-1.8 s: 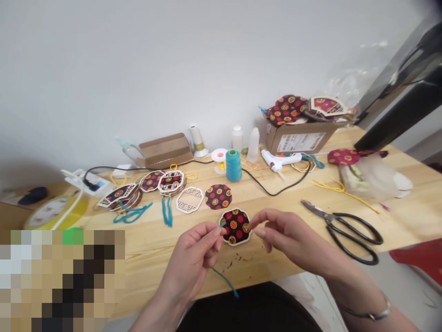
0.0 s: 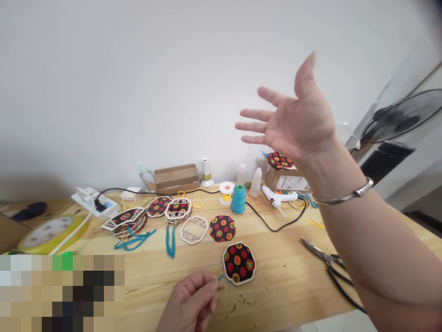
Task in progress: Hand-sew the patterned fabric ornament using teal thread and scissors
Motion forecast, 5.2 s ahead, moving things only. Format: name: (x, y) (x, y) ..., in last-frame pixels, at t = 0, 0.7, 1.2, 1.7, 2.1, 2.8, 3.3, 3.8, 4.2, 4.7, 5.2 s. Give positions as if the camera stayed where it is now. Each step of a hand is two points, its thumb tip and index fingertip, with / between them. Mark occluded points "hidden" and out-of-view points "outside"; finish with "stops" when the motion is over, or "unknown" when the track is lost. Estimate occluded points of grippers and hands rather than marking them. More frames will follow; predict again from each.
teal cord: (220, 279) outside (217, 329) outside (218, 329) (220, 330) (219, 328) outside outside (220, 330) (221, 328)
black-handled scissors: (334, 264) (334, 264) (334, 264) (334, 264) (334, 264) (333, 264) (283, 312) (275, 305) (275, 305) outside (326, 269)
left hand: (223, 278)/(217, 293) (226, 278)/(220, 293) (235, 272)/(234, 282) (242, 278)/(242, 287) (236, 272)/(236, 280) (238, 272)/(237, 276) (235, 271)/(235, 279) (242, 280)/(243, 293) (244, 281)/(244, 294) (230, 263)/(233, 270) (211, 251)/(236, 267)
right hand: (317, 51)/(253, 92) (362, 65)/(322, 83) (267, 239)/(264, 247) (237, 268)/(240, 280) (318, 248)/(321, 246) (339, 285)/(339, 277) outside (263, 321)/outside (262, 327)/outside outside (325, 277)/(340, 287)

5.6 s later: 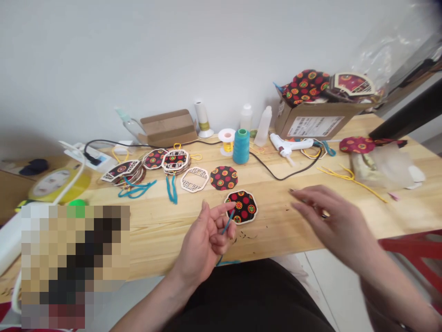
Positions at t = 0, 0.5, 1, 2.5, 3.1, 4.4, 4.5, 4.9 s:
teal cord: (221, 258) (229, 237) (229, 235) (217, 253) (216, 256) (228, 252) stops
left hand: (209, 200)/(236, 205) (212, 204)/(239, 207) (231, 216)/(240, 210) (222, 212)/(223, 217) (224, 212)/(226, 217) (235, 207)/(239, 205) stops
right hand: (295, 205)/(291, 200) (232, 232)/(228, 224) (236, 219)/(241, 230) (255, 228)/(251, 229) (251, 232)/(249, 232) (243, 214)/(245, 213) (242, 214)/(244, 215) (240, 216)/(240, 219)

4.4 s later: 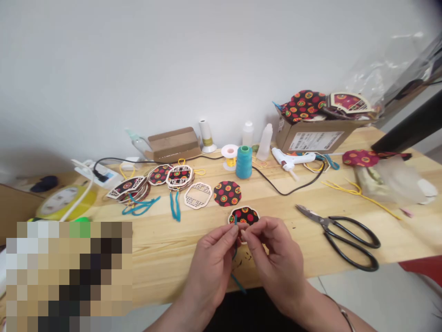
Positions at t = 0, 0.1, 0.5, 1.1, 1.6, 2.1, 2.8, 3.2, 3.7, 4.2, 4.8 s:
teal cord: (234, 278) (235, 277) (235, 276) (235, 277) (235, 278) (230, 270) (237, 281) (259, 235) (269, 212) (254, 252) (242, 255)
left hand: (240, 226)/(244, 224) (241, 227)/(245, 225) (239, 228)/(244, 226) (237, 227)/(243, 225) (240, 228)/(246, 228) (240, 231)/(244, 225) (248, 237)/(253, 253) (250, 242)/(259, 246) (227, 223)/(224, 203) (248, 237)/(261, 256) (247, 237)/(249, 245)
right hand: (249, 234)/(251, 233) (248, 234)/(250, 236) (245, 236)/(246, 239) (245, 237)/(246, 246) (244, 238)/(245, 245) (245, 238)/(243, 218) (245, 232)/(250, 240) (268, 218)/(271, 227) (296, 205)/(303, 215) (256, 247)/(252, 255) (248, 307)/(240, 318)

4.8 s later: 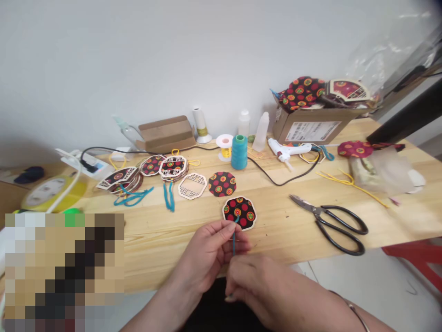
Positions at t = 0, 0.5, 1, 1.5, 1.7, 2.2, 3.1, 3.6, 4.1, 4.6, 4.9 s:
teal cord: (234, 243) (230, 259) (228, 265) (221, 277) (222, 287) (235, 241) (235, 247) (211, 288) (219, 267) stops
black-handled scissors: (323, 215) (323, 215) (323, 215) (323, 215) (323, 215) (323, 215) (323, 215) (323, 215) (322, 220) (297, 257) (284, 250)
left hand: (240, 226)/(241, 233) (238, 224)/(240, 229) (240, 226)/(242, 232) (238, 228)/(242, 243) (238, 234)/(241, 253) (242, 235)/(241, 255) (238, 243)/(241, 257) (232, 226)/(235, 232) (237, 215)/(238, 220) (235, 214)/(237, 218) (235, 219)/(239, 225)
right hand: (239, 291)/(231, 302) (234, 321)/(231, 330) (232, 323)/(230, 330) (245, 227)/(240, 226) (234, 233)/(234, 232) (233, 231)/(239, 236) (233, 231)/(240, 231) (305, 205)/(304, 201) (335, 231)/(329, 222) (293, 281)/(284, 267) (277, 264)/(284, 272)

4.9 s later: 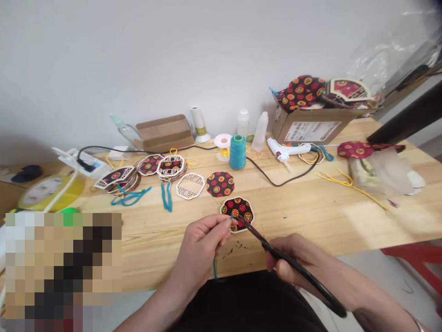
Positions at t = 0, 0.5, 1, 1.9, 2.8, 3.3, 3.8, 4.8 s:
teal cord: (215, 266) (216, 276) (215, 277) (215, 278) (214, 283) (218, 281) (217, 279) (220, 261)
black-handled scissors: (280, 254) (273, 246) (273, 246) (274, 247) (336, 215) stops
left hand: (232, 220)/(236, 226) (237, 225)/(240, 238) (238, 226)/(240, 239) (237, 224)/(240, 233) (234, 220)/(240, 229) (235, 224)/(233, 249) (239, 226)/(243, 244) (235, 216)/(236, 224)
right hand: (273, 267)/(280, 274) (260, 253)/(275, 266) (257, 259)/(277, 266) (262, 271)/(278, 267) (337, 219)/(355, 228) (236, 235)/(233, 215) (241, 220)/(241, 230) (298, 184)/(262, 188)

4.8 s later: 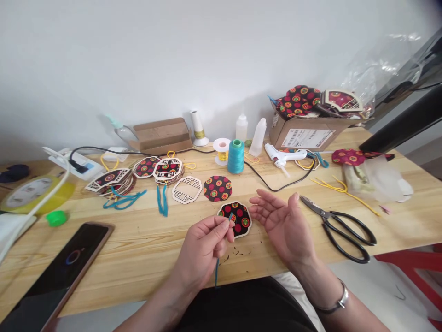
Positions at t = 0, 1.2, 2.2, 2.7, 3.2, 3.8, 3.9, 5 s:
left hand: (233, 222)/(233, 229) (225, 216)/(227, 218) (226, 217)/(228, 220) (227, 218)/(228, 223) (231, 227)/(234, 235) (228, 228)/(231, 237) (228, 228)/(231, 236) (225, 228)/(228, 234)
right hand: (295, 190)/(259, 193) (260, 216)/(263, 196) (259, 224)/(263, 205) (262, 223)/(265, 205) (258, 225)/(261, 203) (256, 227)/(255, 208) (257, 227)/(255, 209) (256, 214)/(256, 222)

